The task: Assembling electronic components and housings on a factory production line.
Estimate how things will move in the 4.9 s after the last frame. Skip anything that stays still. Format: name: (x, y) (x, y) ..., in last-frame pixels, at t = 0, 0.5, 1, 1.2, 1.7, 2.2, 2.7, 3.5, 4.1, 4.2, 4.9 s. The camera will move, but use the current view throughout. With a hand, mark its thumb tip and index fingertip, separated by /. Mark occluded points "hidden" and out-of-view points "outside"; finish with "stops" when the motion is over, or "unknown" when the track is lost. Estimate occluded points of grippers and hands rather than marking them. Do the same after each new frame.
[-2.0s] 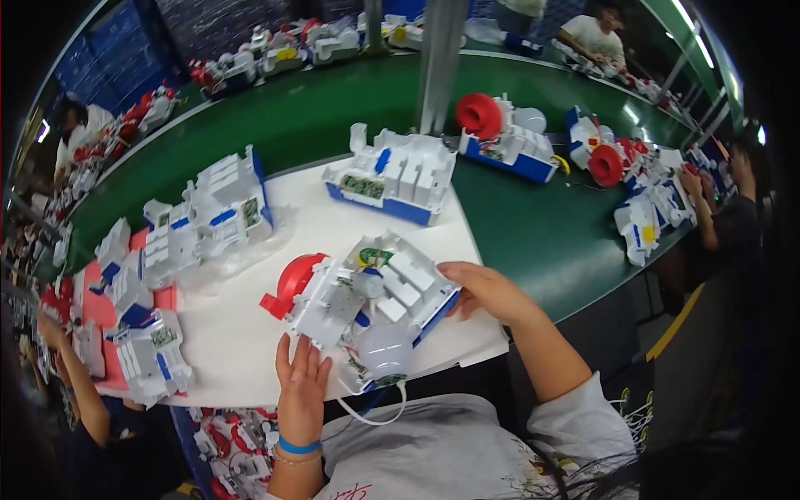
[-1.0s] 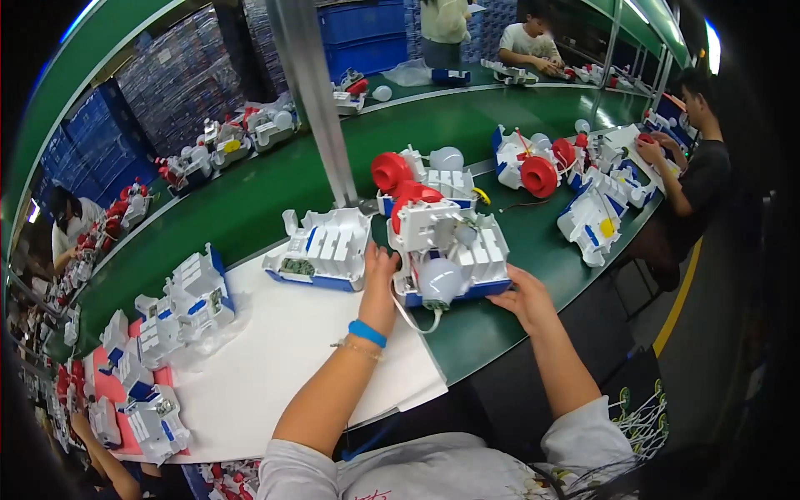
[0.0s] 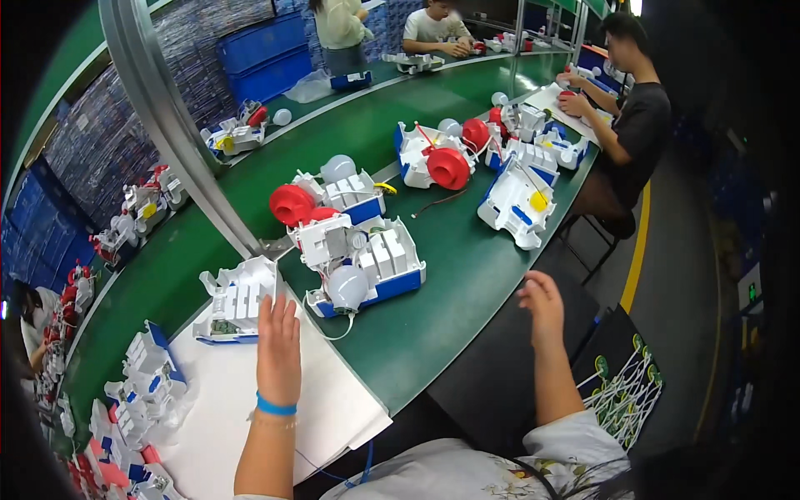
white and blue shell with yellow block: (420, 154) (420, 154) (420, 154) (420, 154) (420, 154) (420, 154) (420, 154) (420, 154) (435, 151) (434, 150) (400, 146)
red wheel gearbox with orange wires: (448, 164) (448, 164) (448, 164) (448, 164) (448, 164) (448, 164) (448, 164) (448, 164) (461, 155) (462, 156) (450, 149)
left hand: (264, 325)/(270, 294) (260, 478)/(268, 442) outside outside outside outside/(302, 492) (300, 475)/(295, 460) (278, 461)/(274, 453) (283, 451)/(278, 441) (283, 451)/(278, 442) (276, 461)/(272, 454)
right hand: (529, 282)/(525, 274) (432, 351)/(416, 345) (289, 480)/(301, 483) (258, 499)/outside outside (295, 492)/(293, 483) (532, 237)/(513, 228) (432, 168)/(422, 175) (444, 156)/(439, 159) (448, 154)/(442, 158) (446, 162)/(444, 169)

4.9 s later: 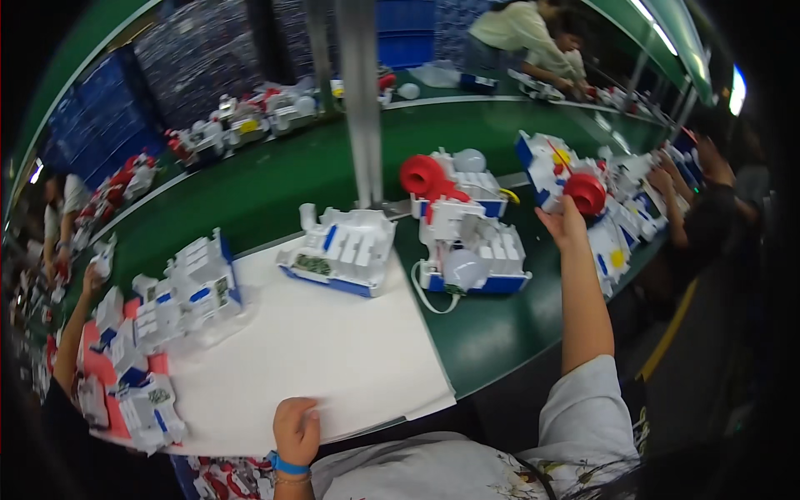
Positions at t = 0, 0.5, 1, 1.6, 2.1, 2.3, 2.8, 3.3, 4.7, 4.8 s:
white and blue shell with yellow block: (548, 169) (554, 218) (242, 419) (277, 415) (303, 417) (298, 415) (302, 394) (314, 370) (312, 366) (323, 383)
red wheel gearbox with orange wires: (584, 189) (640, 223) (335, 380) (307, 360) (263, 382) (237, 375) outside outside outside hidden
left hand: (315, 413)/(314, 405) (313, 415)/(313, 405) (252, 450)/(242, 428) (257, 415)/(240, 384) (322, 364)/(317, 332) (274, 359)/(271, 330) unknown
right hand: (560, 195)/(554, 200) (616, 257)/(593, 252) (408, 387)/(391, 365) (376, 370)/(370, 368) (366, 367)/(362, 366) (365, 369)/(357, 362) (387, 335)/(373, 334) (387, 319)/(378, 313) (398, 355)/(386, 337) (411, 372)/(397, 354)

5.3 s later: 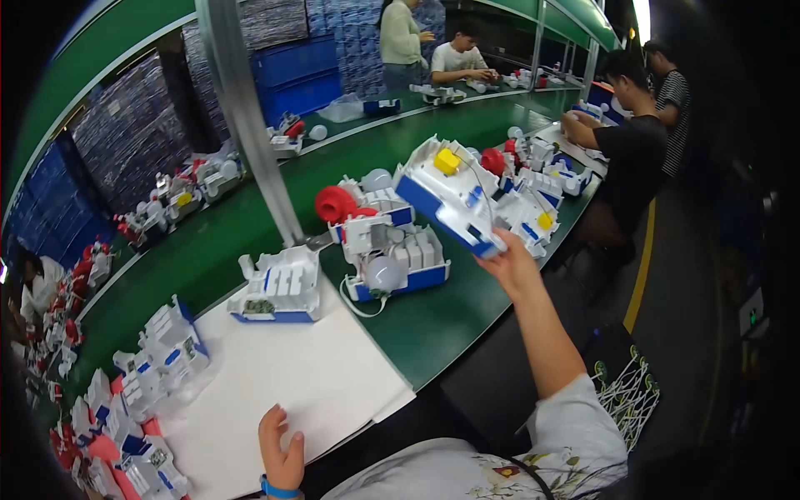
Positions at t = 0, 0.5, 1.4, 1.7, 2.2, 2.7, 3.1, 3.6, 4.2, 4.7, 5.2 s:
white and blue shell with yellow block: (450, 194) (448, 183) (442, 175) stops
white and blue shell with yellow block: (529, 220) (529, 220) (520, 223) (505, 217) (491, 213) (491, 216) (490, 218) (483, 226) (518, 218) (519, 204) (519, 204)
left hand: (299, 436)/(286, 412) (284, 436)/(277, 421) (292, 444)/(287, 430) (280, 439)/(284, 429) (287, 439)/(279, 425) (291, 442)/(288, 430) (274, 432)/(271, 421) (282, 441)/(278, 431) unknown
right hand: (505, 230)/(488, 229) (458, 195)/(452, 206) (529, 244)/(539, 238) (517, 240)/(530, 234) (493, 252)/(502, 238) (512, 247)/(517, 236) (507, 245)/(515, 233) (504, 251)/(511, 239) (524, 246)/(534, 240) (516, 229)/(527, 227) (499, 253)/(505, 239)

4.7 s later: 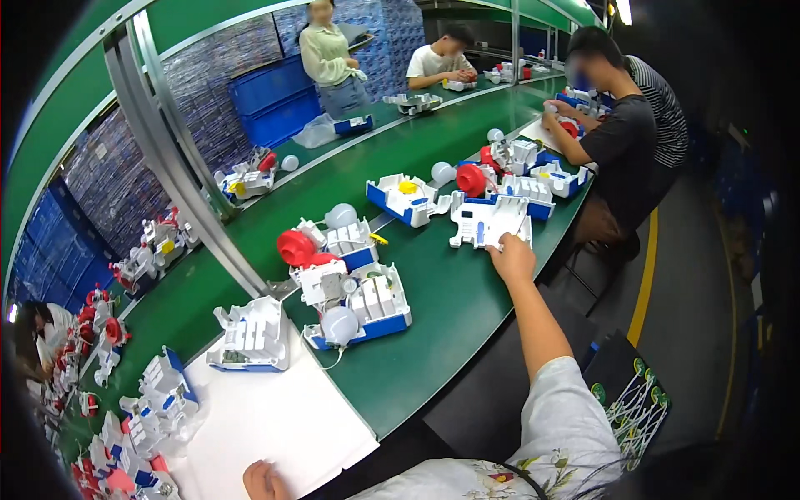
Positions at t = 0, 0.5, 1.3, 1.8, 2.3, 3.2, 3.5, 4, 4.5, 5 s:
white and blue shell with yellow block: (491, 221) (489, 224) (489, 224) (479, 235) (471, 232) (468, 233) (465, 235) (467, 233) (474, 225) (482, 230)
left hand: (267, 475)/(266, 466) (268, 474)/(266, 464) (266, 473)/(265, 463) (276, 473)/(271, 463) (262, 469)/(259, 458) (270, 475)/(265, 466) (262, 473)/(257, 463) (267, 480)/(263, 471) (277, 486)/(269, 477) (222, 478)/(212, 469)
right hand: (492, 248)/(504, 245) (469, 280)/(475, 265) (463, 295)/(467, 277) (493, 263)/(494, 253) (483, 264)/(484, 254) (479, 272)/(473, 259) (477, 276)/(469, 260) (481, 263)/(476, 256) (490, 242)/(488, 224) (169, 280)/(174, 282)

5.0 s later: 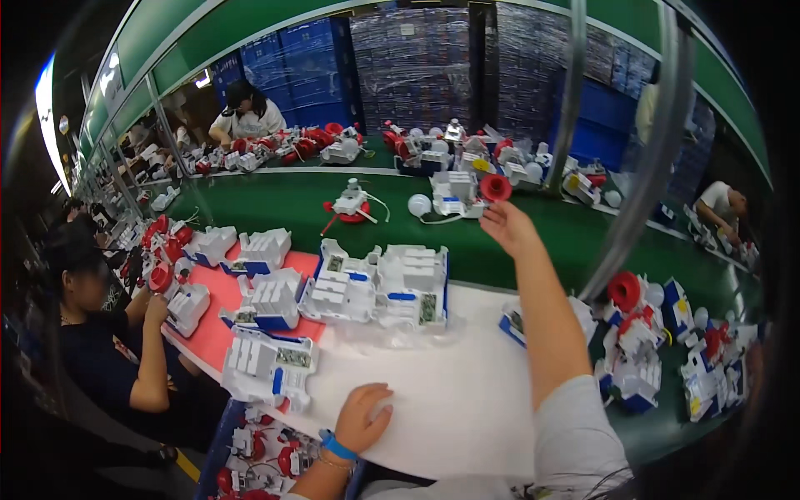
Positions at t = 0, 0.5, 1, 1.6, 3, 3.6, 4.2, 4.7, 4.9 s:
white housing assembly with circuit board, red wheel and dangling bulb: (459, 192) (473, 189) (471, 163) (487, 170) (480, 391) (484, 402) (483, 391) (496, 386) (494, 387)
red wheel gearbox with white tubes: (352, 203) (352, 203) (352, 203) (352, 203) (437, 209) (441, 217) (222, 489) (250, 466) (252, 456)
left hand: (390, 409)/(389, 394) (385, 420)/(387, 406) (375, 419)/(380, 405) (373, 458)/(378, 446) (444, 224)/(421, 194) (446, 255)/(413, 193) outside/(201, 486) (235, 467)/(240, 462) (241, 459)/(244, 452)
right hand: (498, 202)/(490, 205) (474, 201)/(469, 205) (492, 179)/(487, 173) (555, 193)/(533, 183) (518, 410)/(506, 411) (527, 418)/(514, 414) (547, 384)/(531, 372) (562, 380)/(551, 370) (561, 383)/(552, 373)

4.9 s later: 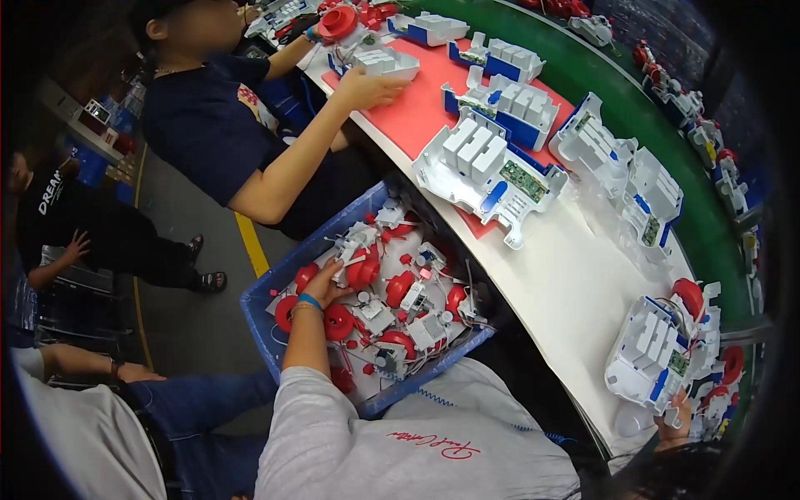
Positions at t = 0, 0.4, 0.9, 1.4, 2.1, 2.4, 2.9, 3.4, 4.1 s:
white housing assembly with circuit board, red wheel and dangling bulb: (652, 352) (653, 351) (648, 351) (632, 349) (625, 367) (631, 363) (623, 342) (642, 347) (644, 381)
red wheel gearbox with white tubes: (356, 262) (385, 258) (374, 266) hidden hidden hidden hidden hidden hidden
left hand: (342, 261)/(346, 254) (385, 261)/(372, 244) (377, 282)/(361, 253) (432, 283)/(437, 260) (655, 315)/(687, 283) (656, 306)/(693, 279) (627, 285)/(675, 274) (637, 303)/(689, 287) (612, 360)/(663, 360)
right hand: (676, 394)/(671, 378) (674, 394)/(668, 380) (672, 393)/(666, 374) (651, 388)/(648, 372) (640, 400)/(632, 386) (641, 395)/(633, 384) (645, 355)/(642, 351) (571, 416)/(599, 390) (642, 427)/(649, 413)

